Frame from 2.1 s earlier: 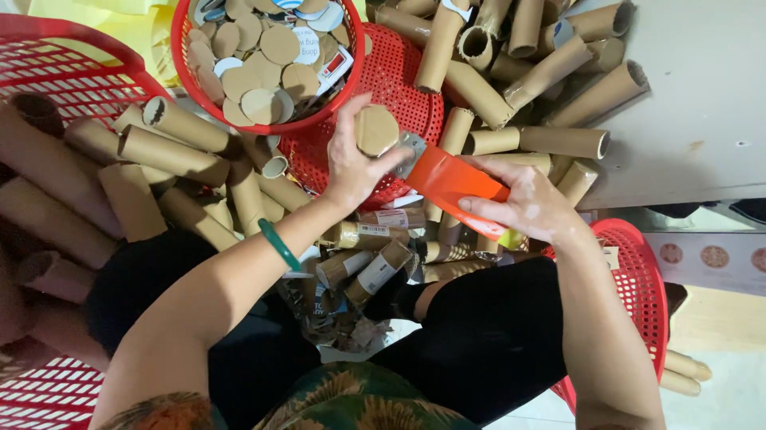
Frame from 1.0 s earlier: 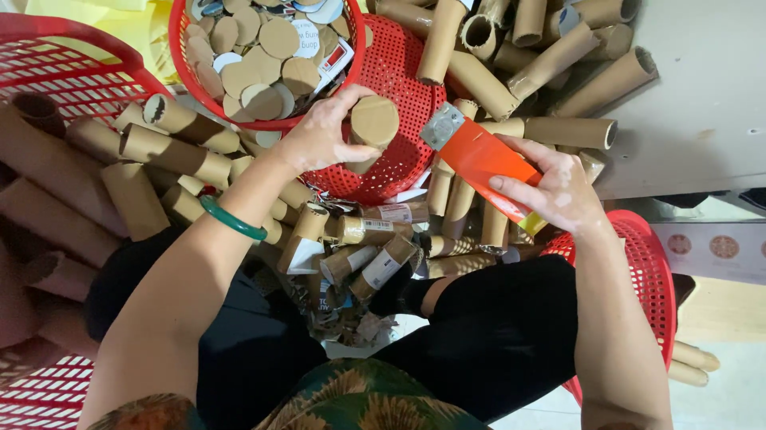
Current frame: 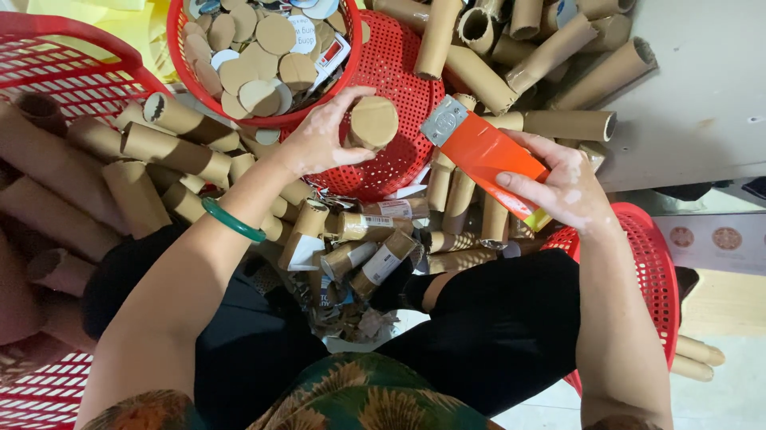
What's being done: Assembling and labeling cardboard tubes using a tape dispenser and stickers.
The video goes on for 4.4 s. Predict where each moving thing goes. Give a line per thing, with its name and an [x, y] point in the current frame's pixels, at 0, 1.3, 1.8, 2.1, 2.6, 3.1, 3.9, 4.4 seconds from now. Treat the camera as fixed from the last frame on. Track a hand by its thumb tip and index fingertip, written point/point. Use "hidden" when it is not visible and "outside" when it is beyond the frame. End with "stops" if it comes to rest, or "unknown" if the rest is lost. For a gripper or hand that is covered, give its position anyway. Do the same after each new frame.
orange tape dispenser: [491, 158] [503, 175] [449, 159] [446, 167] [458, 130] [471, 121] [684, 105] [685, 118]
long capped cardboard tube: [371, 127] [366, 120] [366, 120] [375, 114] [369, 101] [344, 102] [384, 105] [379, 70]
left hand: [372, 158]/[374, 92] [286, 66]/[291, 78] [335, 94]/[335, 81] [404, 105]/[384, 88] [397, 102]/[347, 69] [369, 126]/[332, 96] [393, 160]/[369, 130] [399, 138]/[371, 128]
right hand: [498, 181]/[507, 136] [526, 202]/[513, 154] [456, 177]/[453, 137] [454, 185]/[448, 145] [444, 170]/[457, 114] [466, 148]/[487, 105] [747, 102]/[727, 91] [761, 118]/[734, 102]

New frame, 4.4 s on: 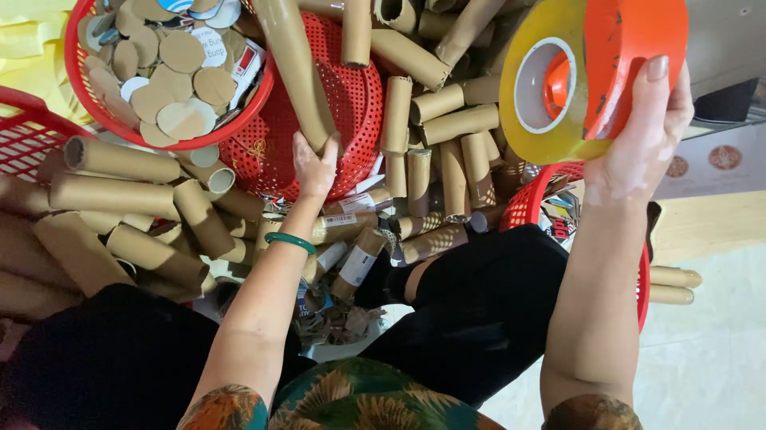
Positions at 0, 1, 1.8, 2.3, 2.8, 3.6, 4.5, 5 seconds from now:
orange tape dispenser: [595, 72] [569, 94] [570, 96] [617, 117] [604, 124] [594, 112] [553, 88] [475, 88]
long capped cardboard tube: [297, 69] [388, 80] [420, 66] [398, 87] stops
left hand: [339, 135]/[310, 129] [380, 119]/[371, 101] [408, 85]/[390, 61] [440, 184]/[439, 142] [417, 174]/[425, 164] [214, 12]/[239, 7] [250, 20]/[258, 19] [258, 225]/[261, 201]
right hand: [664, 61]/[639, 48] [618, 68]/[602, 57] [620, 74]/[600, 64] [667, 101]/[654, 93] [644, 109]/[640, 90] [630, 93]/[635, 67] [589, 65]/[592, 45] [492, 52]/[489, 32]

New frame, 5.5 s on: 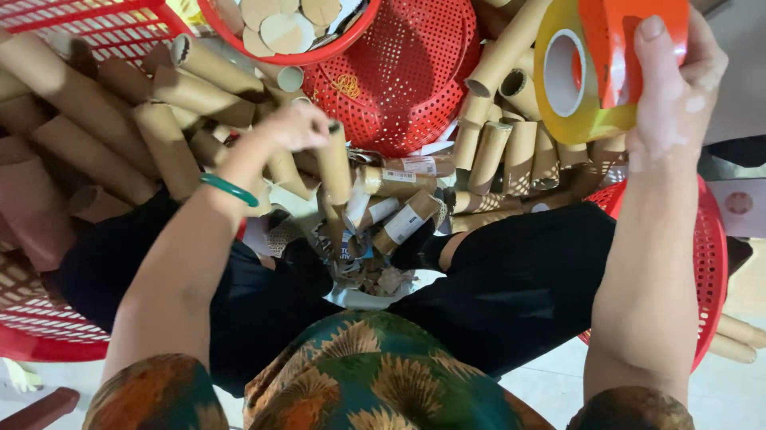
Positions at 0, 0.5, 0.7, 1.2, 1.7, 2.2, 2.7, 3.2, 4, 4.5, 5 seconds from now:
orange tape dispenser: [610, 62] [603, 66] [611, 61] [601, 61] [595, 57] [596, 49] [593, 53] [587, 51] [584, 51] [577, 50] [576, 48]
short cardboard tube with white label: [335, 162] [428, 90] [517, 88] [476, 166] stops
plain cardboard tube: [203, 97] [203, 97] [203, 97] [203, 97] [331, 97] [375, 73] [367, 71] [366, 73] [373, 75] stops
pale cardboard disc: [284, 32] [284, 32] [284, 32] [284, 32] [284, 32] [284, 32] [284, 32] [284, 32] [284, 32] [297, 43] [377, 16]
left hand: [325, 143]/[321, 135] [400, 59]/[391, 64] [420, 17]/[435, 4] [292, 185]/[302, 159] [295, 63]/[298, 54] [363, 47]/[362, 45] [350, 45]/[351, 39] [355, 45]/[348, 45] [300, 11]/outside [284, 44]/[277, 20] [355, 12]/[357, 4]
right hand: [648, 27]/outside [637, 33]/[643, 4] [646, 30]/[651, 2] [632, 27]/outside [626, 30]/outside [622, 35]/[629, 0] [613, 40]/[626, 3] [610, 38]/outside [605, 42]/[614, 4] [597, 44]/[608, 6] [593, 52]/[602, 12]

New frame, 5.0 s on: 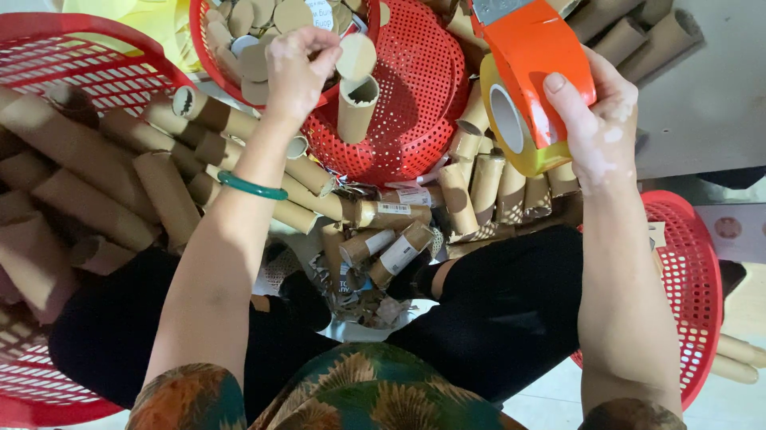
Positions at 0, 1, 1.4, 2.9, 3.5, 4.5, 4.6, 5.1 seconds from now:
orange tape dispenser: [535, 78] [446, 106] [485, 127] [447, 117] [476, 124] [469, 127] [462, 127] [452, 129]
plain cardboard tube: [357, 109] [357, 109] [357, 109] [360, 122] [372, 129] stops
pale cardboard disc: [356, 56] [356, 84] [356, 92] [364, 109] [375, 113] stops
left hand: [337, 53]/[337, 46] [361, 34]/[375, 36] [296, 34]/[297, 34] [379, 118]/[351, 87] [383, 137]/[374, 91] [378, 120]/[350, 63] [368, 77]/[374, 70] [364, 93]/[371, 90]
right hand: [549, 81]/[556, 46] [475, 133]/[463, 80] [509, 132]/[491, 100] [425, 164]/[418, 115] [476, 141]/[483, 97] [492, 146]/[481, 104] [486, 152]/[471, 108] [478, 156]/[462, 107]

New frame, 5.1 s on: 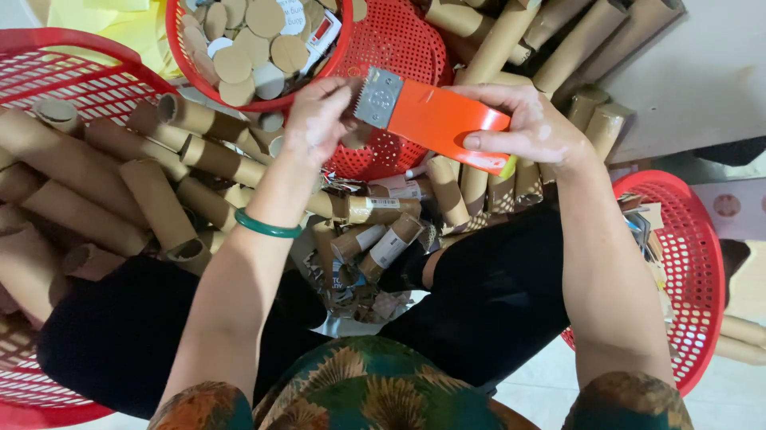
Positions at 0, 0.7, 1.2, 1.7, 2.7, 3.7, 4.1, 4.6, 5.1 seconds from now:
orange tape dispenser: [440, 119] [465, 137] [442, 139] [434, 137] [468, 126] [467, 122] [455, 123] [443, 115] [465, 113]
plain cardboard tube: [356, 133] [356, 133] [361, 124] [377, 113] [352, 102] hidden hidden hidden hidden
pale cardboard disc: [366, 110] [366, 110] [363, 116] [377, 110] [346, 84] hidden hidden hidden hidden
short cardboard tube: [268, 124] [268, 124] [268, 124] [268, 124] [268, 124] [268, 124] [268, 124] [264, 125] [313, 104]
left hand: [351, 84]/[358, 82] [318, 97]/[319, 101] [354, 104]/[347, 86] [383, 99]/[381, 94] [374, 123]/[334, 103] outside [277, 133]/[276, 119] [312, 146]/[276, 123] [351, 110]/[311, 70]
right hand: [468, 146]/[451, 96] [471, 152]/[464, 116] [445, 151]/[437, 115] [433, 160]/[430, 112] [467, 148]/[473, 100] [463, 135]/[472, 92] [452, 138]/[457, 91] [445, 132]/[447, 87] [459, 126]/[469, 79]

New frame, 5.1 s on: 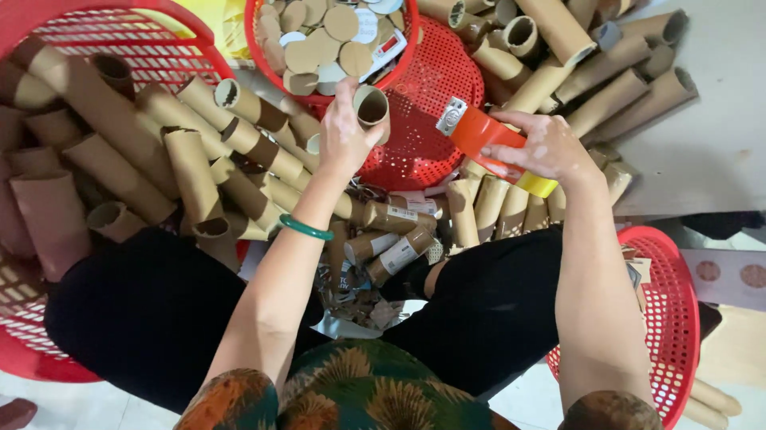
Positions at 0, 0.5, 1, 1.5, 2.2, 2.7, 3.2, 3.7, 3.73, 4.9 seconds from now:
orange tape dispenser: [491, 143] [501, 152] [499, 153] [499, 154] [498, 155] [498, 155] [498, 156] [502, 156] [502, 157] [517, 163]
short cardboard tube: [369, 110] [387, 108] [392, 108] [392, 109] [404, 121] [408, 126] [404, 136] stops
brown cardboard disc: [354, 59] [354, 59] [354, 59] [354, 59] [354, 59] [354, 59] [354, 59] [354, 59] [354, 59] [419, 127]
left hand: [383, 125]/[355, 82] [396, 125]/[371, 74] [401, 127]/[376, 71] [401, 126]/[372, 68] [413, 139]/[388, 79] [416, 148]/[394, 83] [409, 161]/[391, 89] [380, 96]/[364, 65] [372, 89]/[360, 61] [411, 153]/[410, 83]
right hand: [485, 153]/[498, 113] [496, 163]/[509, 127] [493, 164]/[506, 129] [495, 165]/[505, 129] [494, 166]/[505, 130] [494, 167]/[505, 130] [494, 168]/[505, 133] [498, 168]/[507, 133] [498, 168]/[507, 133] [514, 176]/[523, 141]

